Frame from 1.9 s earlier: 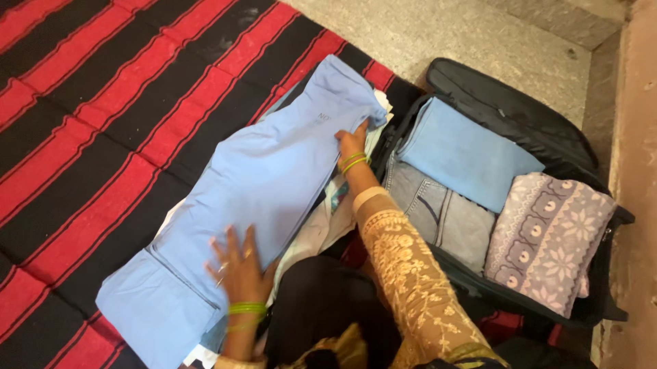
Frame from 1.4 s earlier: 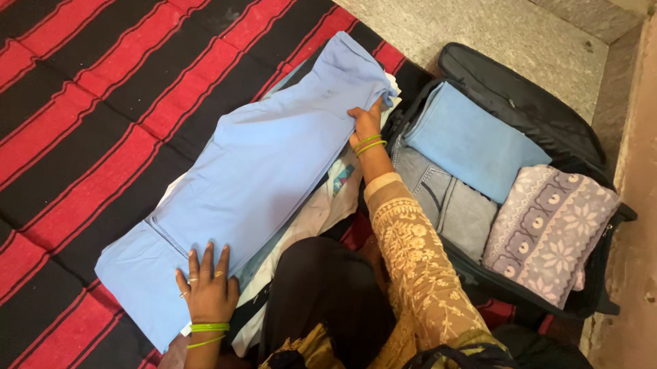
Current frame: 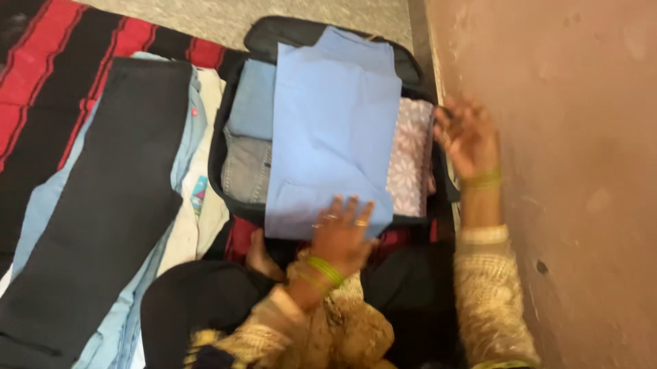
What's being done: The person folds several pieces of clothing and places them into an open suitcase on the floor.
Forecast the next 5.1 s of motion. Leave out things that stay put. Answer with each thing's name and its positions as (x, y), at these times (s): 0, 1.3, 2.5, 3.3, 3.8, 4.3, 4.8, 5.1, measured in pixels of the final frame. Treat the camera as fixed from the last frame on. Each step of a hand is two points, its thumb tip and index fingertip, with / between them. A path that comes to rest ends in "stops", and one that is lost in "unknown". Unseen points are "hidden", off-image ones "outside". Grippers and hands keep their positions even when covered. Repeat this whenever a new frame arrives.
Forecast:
light blue scrub pants: (334, 133) (345, 134) (348, 143) (370, 241) (388, 267) (394, 265) (364, 211) (353, 165)
left hand: (371, 238)/(367, 200) (307, 196)/(297, 181) (306, 207)/(302, 197) outside outside outside (290, 349)/(291, 333) (304, 250)/(300, 239)
right hand: (476, 111)/(466, 99) (392, 202)/(396, 196) (398, 232)/(397, 225) outside outside outside (451, 345)/(443, 342) (414, 238)/(409, 238)

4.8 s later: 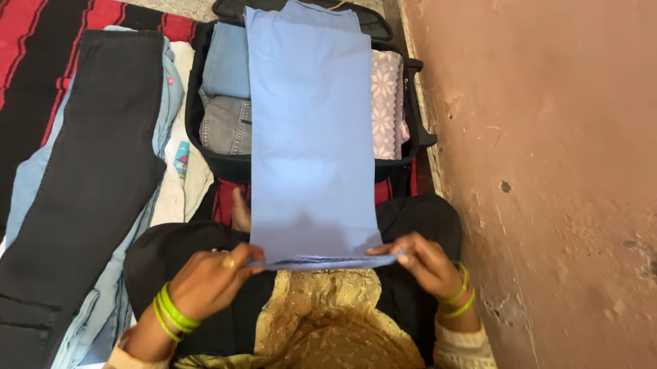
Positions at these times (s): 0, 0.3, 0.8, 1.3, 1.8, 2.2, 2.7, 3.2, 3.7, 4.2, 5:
light blue scrub pants: (312, 138) (310, 111) (304, 94) (302, 93) (309, 99) (306, 106) (312, 103) (313, 100) (312, 100) (311, 98) (315, 110)
left hand: (256, 269)/(256, 255) (269, 192)/(266, 184) (264, 133)/(259, 126) (230, 138)/(227, 148) (265, 166)/(253, 176) (264, 170)/(266, 170) (253, 162)/(243, 150) (268, 165)/(293, 149) (269, 167)/(292, 155) (269, 166)/(291, 152) (268, 167)/(279, 154)
right hand: (401, 253)/(396, 253) (373, 176)/(370, 178) (352, 137)/(356, 134) (380, 156)/(386, 151) (363, 174)/(371, 169) (355, 176)/(357, 174) (366, 177)/(375, 146) (375, 173)/(363, 155) (380, 188)/(360, 161) (376, 161)/(355, 146) (371, 177)/(368, 161)

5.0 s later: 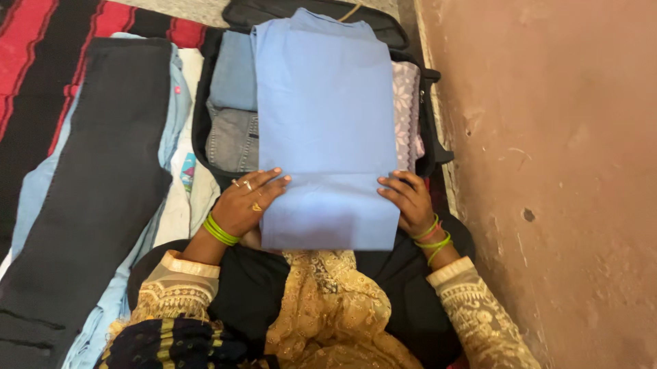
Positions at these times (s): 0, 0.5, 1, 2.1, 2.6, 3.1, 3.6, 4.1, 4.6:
light blue scrub pants: (325, 133) (316, 109) (317, 100) (323, 104) (320, 104) (322, 107) (320, 118) (320, 141) (318, 138)
left hand: (275, 195)/(286, 182) (266, 161)/(266, 159) (271, 163)/(252, 131) (292, 180)/(283, 149) (297, 189)/(310, 161) (263, 188)/(281, 171) (253, 199)/(271, 188) (247, 242)/(261, 229) (248, 235)/(261, 222)
right hand: (384, 203)/(382, 188) (379, 161)/(384, 165) (371, 167)/(384, 130) (339, 185)/(355, 151) (325, 201)/(327, 165) (385, 191)/(372, 170) (404, 204)/(380, 185) (405, 242)/(381, 230) (381, 239)/(369, 211)

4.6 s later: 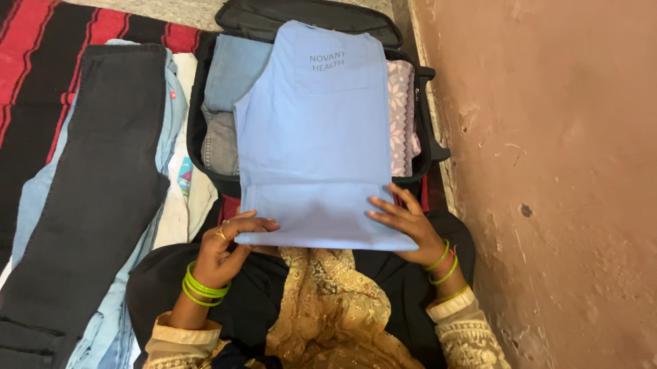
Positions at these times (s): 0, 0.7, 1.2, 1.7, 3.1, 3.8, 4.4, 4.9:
light blue scrub pants: (318, 141) (323, 144) (321, 145) (317, 140) (318, 108) (322, 121) (321, 114) (319, 125)
left hand: (249, 241)/(262, 228) (268, 230)/(305, 200) (272, 244)/(272, 226) (267, 229)/(273, 209) (263, 149)/(249, 119) (260, 174)/(247, 150) (248, 176)/(251, 160) (266, 174)/(253, 149)
right hand: (383, 243)/(370, 214) (372, 218)/(359, 211) (374, 222)/(360, 209) (389, 217)/(376, 204) (376, 154)/(387, 108) (382, 182)/(404, 136) (397, 172)/(405, 143) (367, 182)/(375, 155)

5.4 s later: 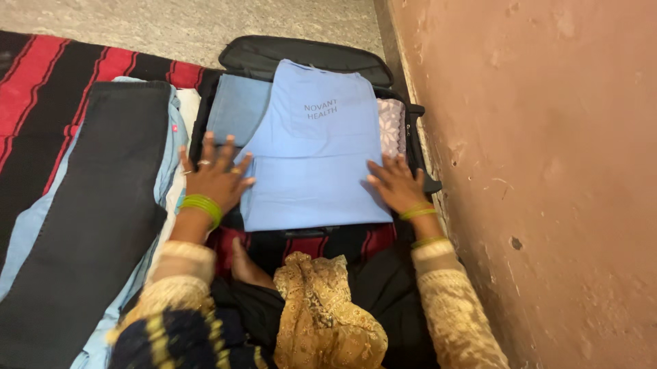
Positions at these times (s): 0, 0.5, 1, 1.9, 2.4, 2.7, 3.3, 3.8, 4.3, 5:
light blue scrub pants: (316, 149) (316, 145) (317, 147) (317, 172) (320, 171) (318, 162) (316, 146) (319, 151) (321, 145) (323, 146)
left hand: (253, 184)/(252, 157) (251, 226)/(274, 194) (235, 222)/(264, 201) (241, 236)/(270, 222) (241, 219)/(246, 211) (247, 193)/(252, 186) (261, 148)/(264, 148) (267, 178)/(252, 141) (282, 192)/(275, 177) (284, 192)/(291, 172)
right hand: (365, 184)/(367, 161) (380, 216)/(366, 197) (390, 218)/(370, 204) (398, 242)/(369, 226) (397, 227)/(385, 217) (373, 220)/(370, 206) (374, 167)/(374, 144) (383, 178)/(394, 144) (356, 197)/(349, 181) (336, 193)/(315, 175)

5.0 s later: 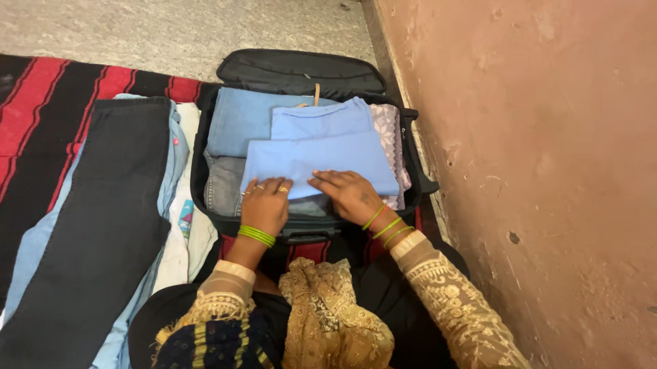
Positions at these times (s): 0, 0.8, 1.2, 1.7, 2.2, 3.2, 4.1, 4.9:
light blue scrub pants: (321, 152) (298, 203) (296, 202) (282, 214) (286, 215) (291, 206) (289, 206) (294, 212)
left hand: (285, 198)/(291, 179) (234, 233)/(197, 214) (269, 239)/(267, 231) (273, 233)/(278, 223) (281, 234)/(284, 224) (293, 192)/(303, 179) (274, 190)/(284, 183) (312, 219)/(326, 209)
right hand: (336, 197)/(314, 180) (361, 202)/(372, 178) (342, 165)/(357, 157) (333, 237)/(324, 227) (324, 200)/(319, 194) (319, 208)/(321, 205) (338, 250)/(349, 222) (368, 256)/(372, 238)

